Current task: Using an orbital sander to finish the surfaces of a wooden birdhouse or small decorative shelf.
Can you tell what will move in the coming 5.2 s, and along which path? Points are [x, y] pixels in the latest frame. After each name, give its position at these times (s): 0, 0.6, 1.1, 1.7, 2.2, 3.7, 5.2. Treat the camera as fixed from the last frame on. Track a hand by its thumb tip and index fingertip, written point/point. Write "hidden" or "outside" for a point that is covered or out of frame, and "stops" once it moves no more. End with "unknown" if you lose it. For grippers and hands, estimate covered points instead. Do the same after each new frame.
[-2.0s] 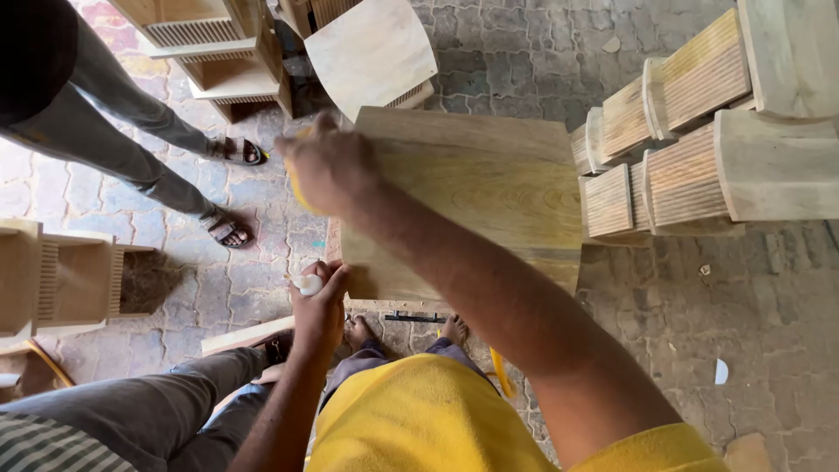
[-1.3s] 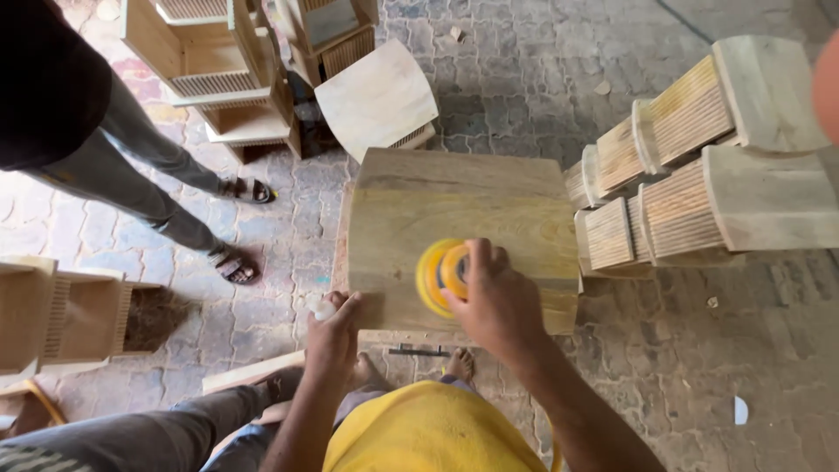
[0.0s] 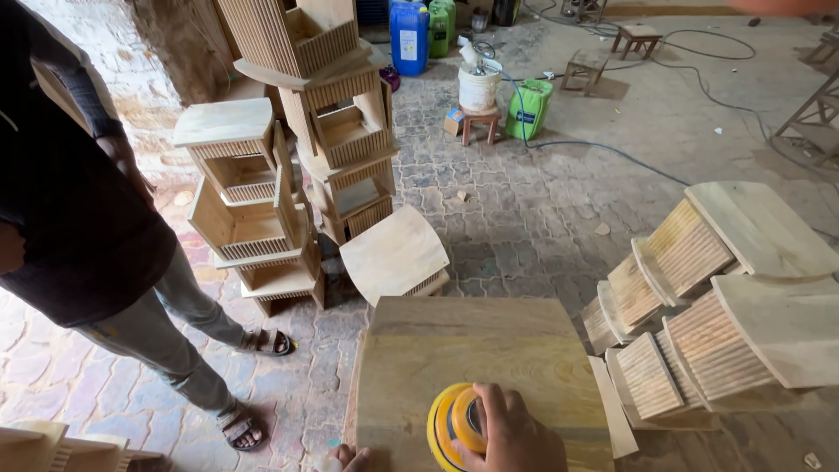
yellow orbital sander: [460, 425] [452, 418] [451, 419] [443, 412] [435, 304] [328, 427] [518, 279]
small white glue bottle: [329, 463] [325, 459] [325, 460] [322, 455] [333, 464] hidden [308, 429]
wooden shelf with yellowish top: [478, 387] [469, 384] [468, 383] [464, 376] [472, 380] [460, 365] [452, 374]
left hand: [370, 453]/[347, 467] [361, 446]/[342, 466] [360, 444]/[340, 466] [358, 439]/[340, 462] [373, 448]/[349, 469] [335, 419]/[355, 414] [350, 421]/[323, 437]
right hand: [457, 443]/[476, 376] [448, 434]/[469, 381] [447, 434]/[468, 377] [439, 423]/[445, 370] [432, 300]/[437, 275] [331, 428]/[315, 396] [510, 290]/[521, 256]

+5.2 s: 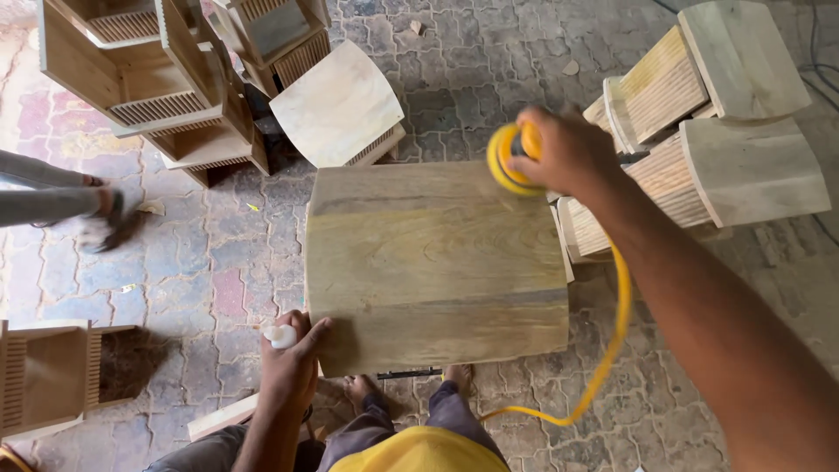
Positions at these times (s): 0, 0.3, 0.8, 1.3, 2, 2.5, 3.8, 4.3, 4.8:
yellow orbital sander: [518, 155] [475, 192] [445, 167] [409, 162] [469, 282] [493, 227] [467, 217] [471, 214] [472, 211]
right hand: [508, 169]/[523, 125] [472, 211]/[486, 165] [437, 193]/[448, 144] [400, 180]/[409, 125] [460, 306]/[470, 248] [480, 249]/[520, 189] [464, 233]/[496, 182] stops

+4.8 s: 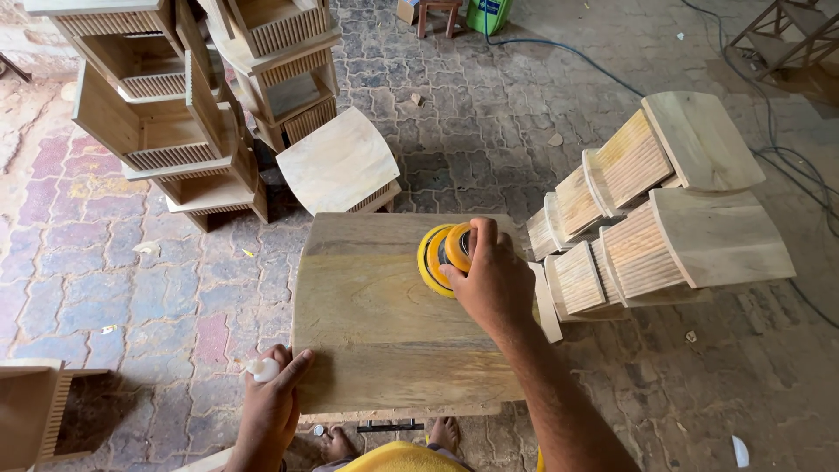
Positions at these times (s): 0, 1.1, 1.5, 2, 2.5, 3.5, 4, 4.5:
yellow orbital sander: [447, 256] [452, 258] [449, 257] [450, 255] [445, 253] [488, 246] [383, 221] [287, 278]
small white glue bottle: [264, 368] [263, 373] [266, 369] [271, 366] [270, 365] [260, 378] [256, 415] [244, 404]
wooden shelf with yellowish top: [413, 312] [417, 318] [419, 314] [421, 309] [418, 308] [419, 315] [403, 299] [419, 289]
left hand: [306, 357]/[281, 377] [307, 357]/[282, 378] [309, 354]/[285, 376] [312, 354]/[287, 374] [311, 353]/[287, 369] [308, 364]/[278, 384] [310, 396]/[280, 416] [281, 398]/[267, 417]
right hand: [442, 270]/[474, 227] [445, 273]/[477, 230] [444, 271]/[477, 229] [446, 272]/[477, 229] [439, 262]/[464, 215] [484, 256]/[495, 223] [385, 251]/[383, 204] [297, 308]/[277, 278]

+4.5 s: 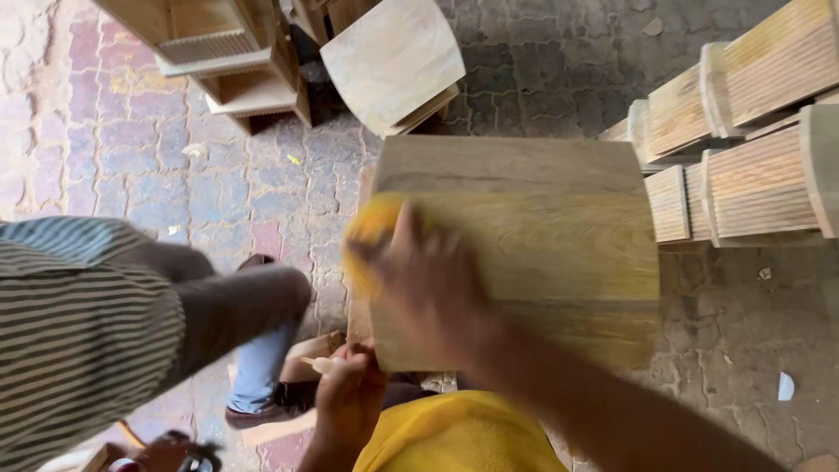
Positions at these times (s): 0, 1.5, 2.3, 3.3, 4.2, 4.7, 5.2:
yellow orbital sander: [375, 241] [394, 161] [329, 264] [355, 190] [588, 277] [575, 158] [531, 160]
small white glue bottle: [325, 366] [339, 343] [321, 315] [331, 328] [676, 461] [349, 290] [351, 293]
wooden shelf with yellowish top: [514, 252] [497, 286] [501, 276] [501, 270] [537, 299] [511, 283] [506, 285]
left hand: [363, 362]/[348, 379] [385, 323]/[359, 349] [332, 304]/[341, 317] [375, 316]/[348, 336] [496, 326]/[486, 320] [387, 276]/[365, 304] [388, 277]/[366, 306]
right hand: [388, 277]/[362, 241] [401, 179]/[387, 115] [338, 268]/[316, 226] [362, 203]/[346, 149] [584, 294]/[619, 228] [561, 162]/[600, 106] [526, 167]/[552, 106]

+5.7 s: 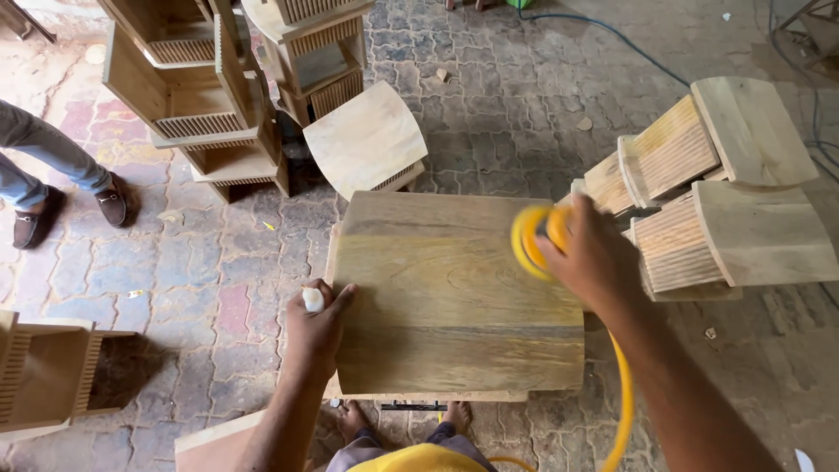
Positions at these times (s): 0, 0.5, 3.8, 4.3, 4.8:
yellow orbital sander: [543, 239] [601, 385] hidden hidden [594, 451]
small white glue bottle: [313, 299] [293, 313] [308, 89] [357, 188] [314, 215]
wooden shelf with yellowish top: [459, 292] [447, 299] hidden [198, 365] [198, 365]
fluted wooden shelf with pale top: [366, 142] [366, 142] [332, 151] [355, 117] [411, 318]
left hand: [350, 289]/[323, 313] [335, 299]/[310, 320] [323, 99]/[322, 94] [351, 182]/[369, 166] [341, 431]/[343, 420]
right hand: [539, 246]/[577, 200] [597, 402]/[638, 362] unknown

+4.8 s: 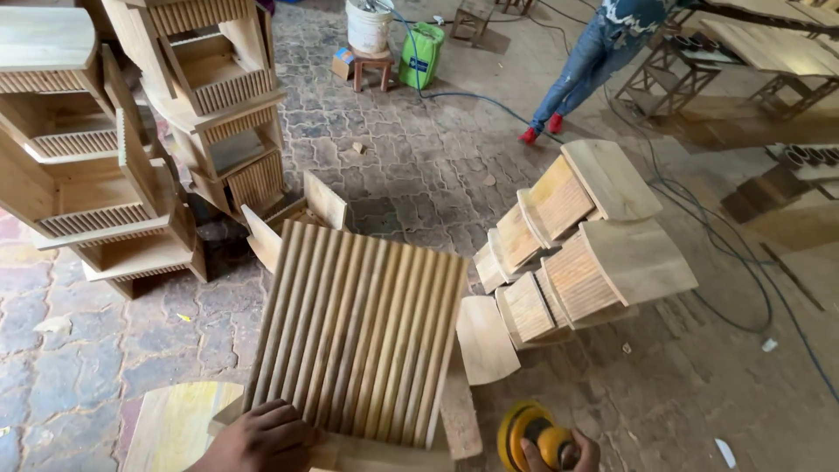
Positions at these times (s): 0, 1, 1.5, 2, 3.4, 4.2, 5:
yellow orbital sander: [537, 439] [365, 400] [400, 376] [304, 328] [389, 238] [280, 442] [429, 396]
small white glue bottle: [259, 263] [178, 326] [222, 323] [234, 329] [232, 328] [235, 335] [218, 296]
fluted wooden shelf with pale top: [357, 344] [356, 340] [357, 348] [369, 351] [361, 367] [383, 365] [353, 342]
left hand: [303, 460]/[305, 448] [198, 300]/[223, 297] [245, 299]/[250, 324] [256, 310]/[259, 335] [257, 307]/[259, 333] [256, 323]/[261, 335] [249, 286]/[243, 310]
right hand: [529, 444]/[572, 434] [352, 418]/[365, 388] [393, 387]/[398, 355] [299, 339]/[306, 308] [391, 251]/[394, 212] [309, 417]/[289, 368] [430, 406]/[441, 372]

